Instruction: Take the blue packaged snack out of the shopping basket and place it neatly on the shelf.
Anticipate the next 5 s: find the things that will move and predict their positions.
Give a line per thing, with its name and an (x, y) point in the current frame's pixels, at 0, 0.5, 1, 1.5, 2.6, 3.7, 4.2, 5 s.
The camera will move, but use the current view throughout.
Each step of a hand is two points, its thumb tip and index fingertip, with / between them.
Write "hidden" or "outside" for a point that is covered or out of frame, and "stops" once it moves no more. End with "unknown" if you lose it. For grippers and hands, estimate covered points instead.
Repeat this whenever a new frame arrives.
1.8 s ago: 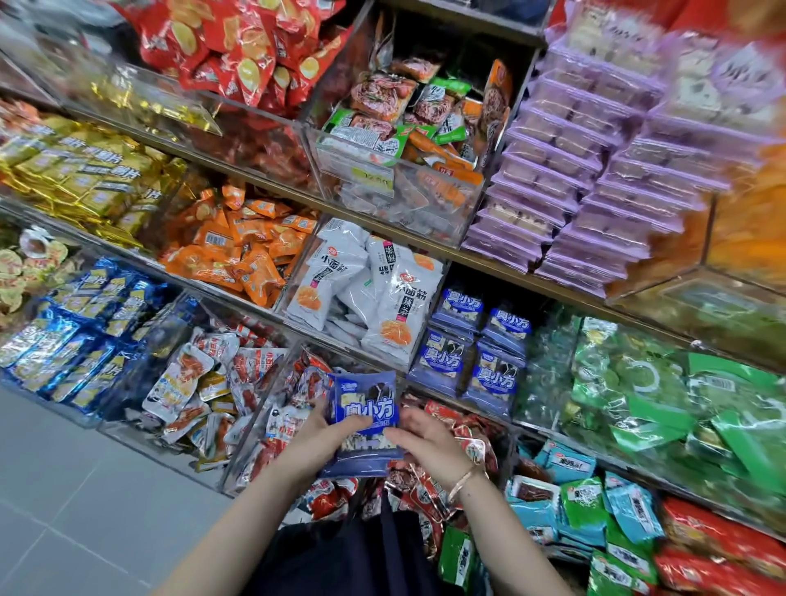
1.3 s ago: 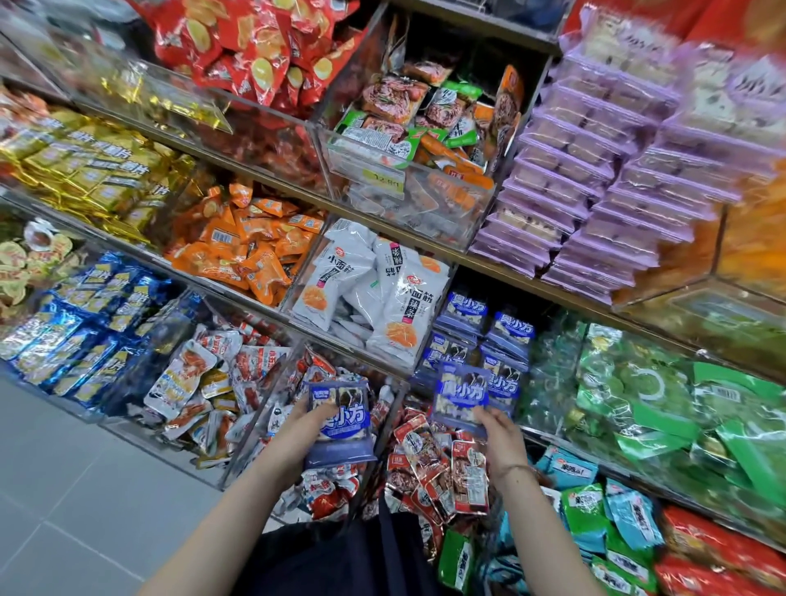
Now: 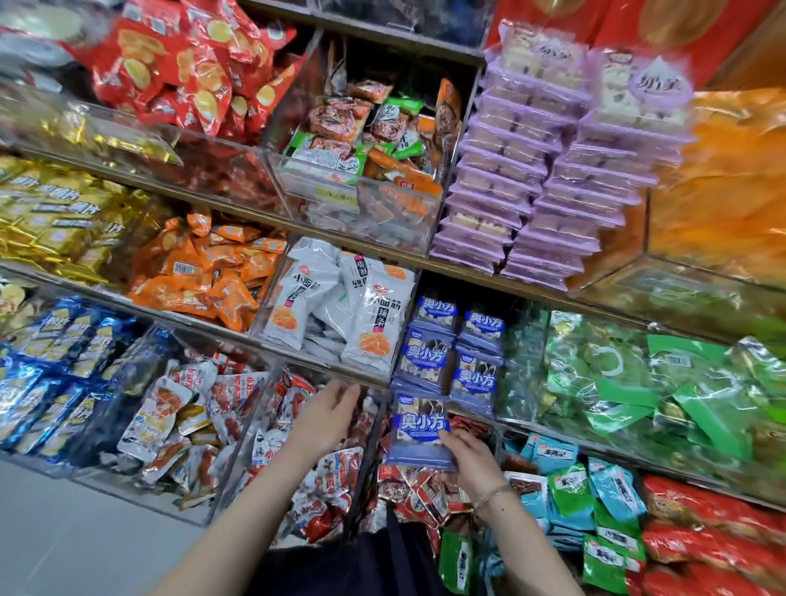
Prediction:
blue snack packet: (420, 429) (473, 371) (476, 369) (479, 371) (479, 381) (479, 381) hidden hidden
left hand: (356, 383)/(356, 398) (352, 361)/(343, 355) (374, 346)/(357, 316) (374, 347)/(358, 314) outside outside outside outside
right hand: (436, 435)/(435, 441) (486, 393)/(495, 391) (452, 407)/(462, 378) (461, 409)/(462, 380) outside outside outside outside

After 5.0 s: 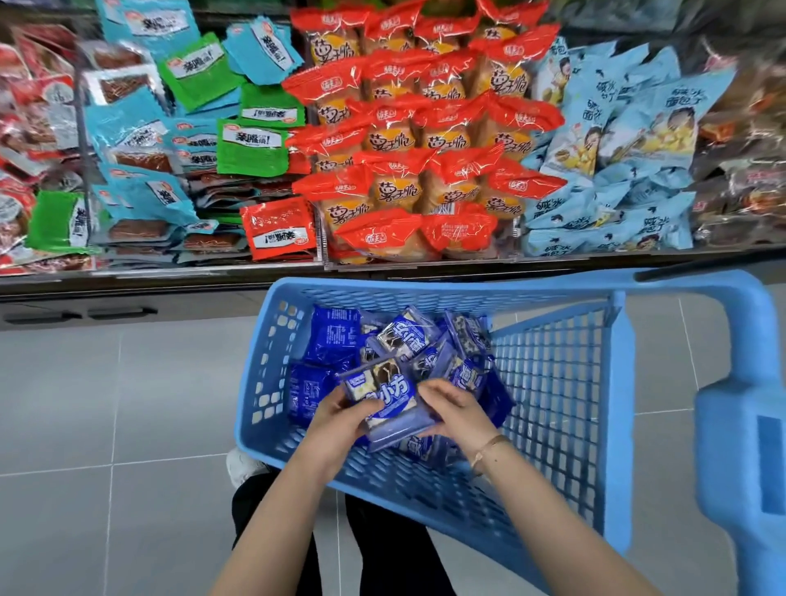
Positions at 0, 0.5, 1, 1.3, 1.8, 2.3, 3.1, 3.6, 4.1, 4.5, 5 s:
blue snack packet: (384, 398) (341, 394) (395, 437) hidden hidden hidden hidden hidden hidden hidden hidden
blue snack packet: (463, 372) (444, 392) (401, 391) (344, 399) (331, 387) (334, 381) hidden hidden hidden hidden hidden
blue snack packet: (430, 358) (430, 358) (429, 366) (428, 371) (429, 368) (393, 418) (321, 382) (287, 389) (115, 427) outside outside
blue snack packet: (404, 334) (404, 334) (404, 334) (404, 334) (404, 334) (404, 334) (402, 340) (409, 350) (361, 382) (132, 418) outside
left hand: (380, 407)/(381, 388) (333, 394)/(336, 382) (415, 407)/(406, 378) (361, 403)/(342, 386) (306, 360)/(304, 372) (325, 356)/(322, 357) (326, 394)/(315, 373) (290, 406)/(280, 381) (90, 466)/(109, 433) outside outside
right hand: (417, 391)/(411, 392) (460, 395)/(463, 380) (384, 377)/(388, 340) (437, 379)/(447, 392) (429, 381)/(435, 390) (406, 414)/(386, 391) (413, 349)/(417, 360) (397, 348)/(409, 360) (363, 429)/(385, 390) (150, 459)/(141, 466) outside

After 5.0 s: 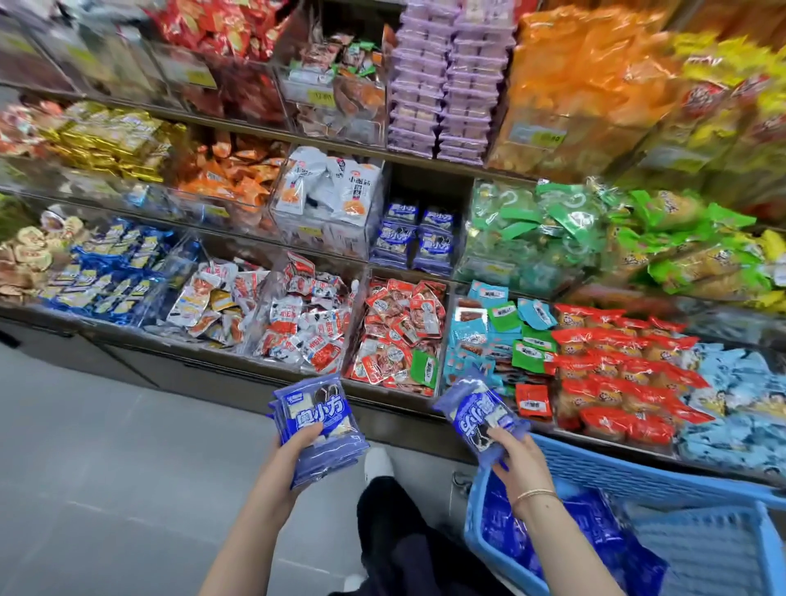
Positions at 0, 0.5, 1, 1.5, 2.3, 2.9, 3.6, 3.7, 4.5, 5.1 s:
blue snack packet: (318, 424) (343, 283) (328, 234) (320, 182) (320, 188) (323, 182) (372, 194) (397, 200) (431, 188) (431, 188)
blue snack packet: (480, 417) (461, 305) (428, 267) (412, 223) (404, 206) (400, 199) (395, 180) stops
left hand: (323, 432)/(324, 421) (345, 290)/(346, 296) (332, 239)/(329, 245) (320, 189)/(311, 196) (324, 201)/(317, 202) (327, 187)/(320, 199) (306, 189)/(300, 209) (306, 190)/(301, 209) (305, 185)/(298, 211) (312, 185)/(309, 207)
right hand: (486, 432)/(495, 432) (458, 323)/(476, 314) (449, 257)/(434, 259) (419, 234)/(424, 227) (411, 232)/(419, 222) (404, 214)/(415, 206) (384, 208)/(390, 214) (408, 215)/(413, 221) (428, 238)/(433, 238) (333, 214)/(336, 217)

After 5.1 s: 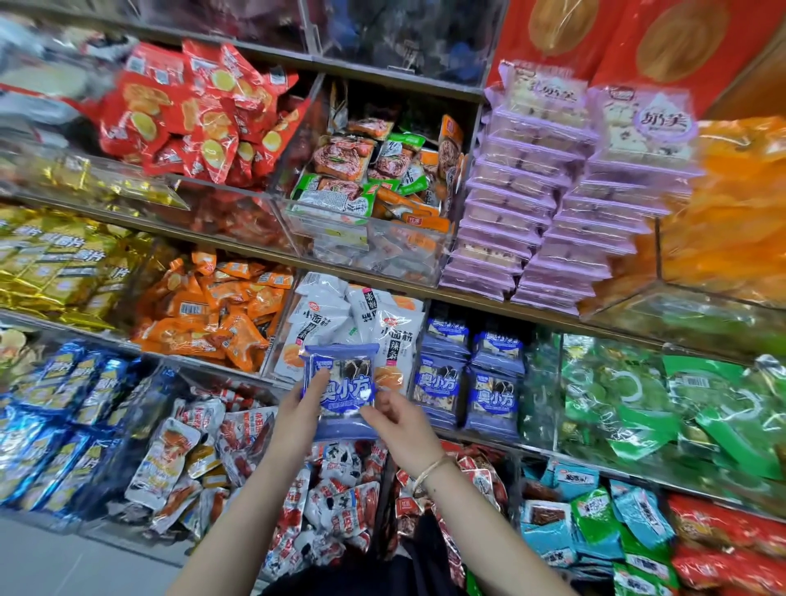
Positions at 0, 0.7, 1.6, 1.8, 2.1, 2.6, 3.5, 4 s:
blue snack packet: hidden (336, 398) (371, 398) (416, 399) (486, 382) (501, 349) stops
blue snack packet: (343, 390) (464, 344) (449, 328) stops
left hand: (330, 365)/(323, 373) (311, 364)/(316, 377) (344, 368)/(349, 373) (387, 367)/(393, 380) (389, 372)/(372, 357) (387, 374)/(373, 358) (389, 377)/(368, 351) (406, 559)/(406, 547)
right hand: (360, 407)/(364, 407) (477, 351)/(474, 354) (386, 430)/(391, 428) (425, 428)/(425, 421) (494, 399)/(490, 398) (501, 374)/(506, 374) (493, 384)/(497, 360) outside

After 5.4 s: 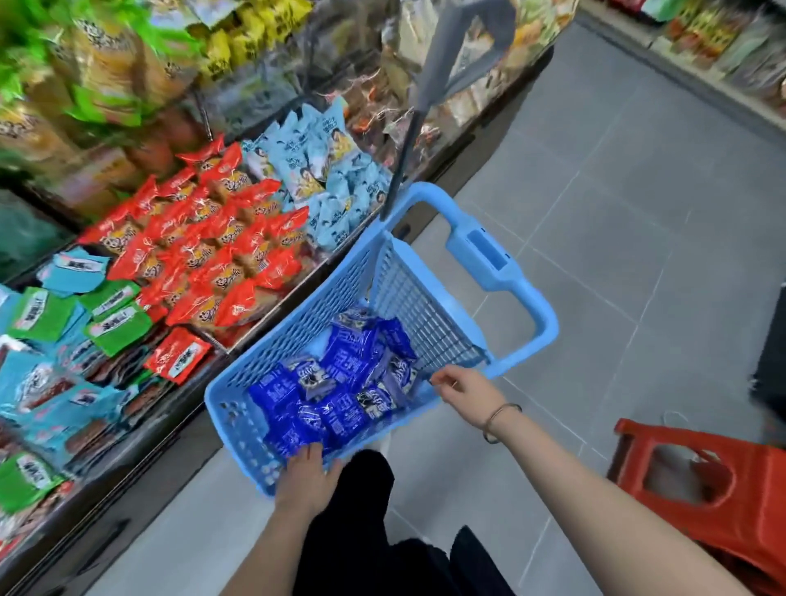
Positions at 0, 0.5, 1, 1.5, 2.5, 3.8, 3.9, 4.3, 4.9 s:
blue snack packet: (376, 401) (376, 401) (376, 398) (374, 387) (307, 379) hidden hidden hidden hidden
blue snack packet: hidden hidden hidden hidden (355, 410) (319, 405) stops
blue snack packet: (348, 364) (348, 364) (348, 364) (348, 364) hidden (342, 356) (343, 356) (320, 373) (332, 369)
left hand: (336, 456)/(319, 445) (326, 443)/(324, 460) (322, 449)/(317, 467) (322, 446)/(317, 465) (311, 390)/(308, 391) (304, 402)/(304, 405) (299, 405)/(300, 409) (298, 400)/(307, 406) (291, 406)/(284, 420)
right hand: (443, 387)/(432, 387) (391, 371)/(393, 368) (378, 398)/(375, 357) (380, 390)/(377, 373) (365, 399)/(348, 385) (353, 366)/(365, 356) (355, 370)/(362, 360) (339, 398)/(342, 385) (346, 378)/(334, 366)

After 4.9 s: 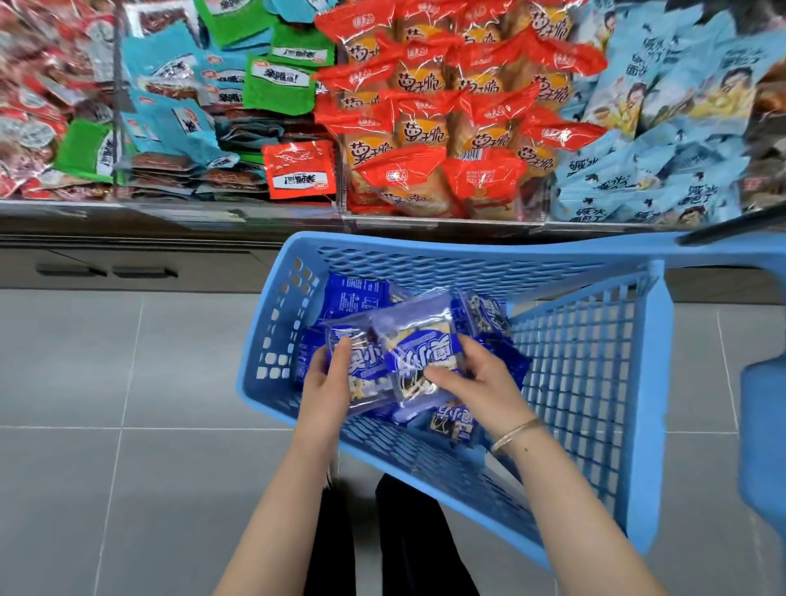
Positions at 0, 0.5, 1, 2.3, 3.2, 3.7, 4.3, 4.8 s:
blue snack packet: (420, 350) (395, 396) (332, 398) (26, 508) outside outside outside outside
blue snack packet: (485, 315) (485, 315) (486, 316) (417, 354) (133, 131) outside outside outside
left hand: (342, 335)/(325, 336) (388, 365)/(380, 353) (341, 421)/(342, 383) (44, 513)/(68, 489) outside outside outside outside
right hand: (422, 373)/(423, 345) (407, 382)/(407, 312) (466, 330)/(458, 338) (443, 418)/(451, 412) (26, 117)/(37, 120) outside outside outside

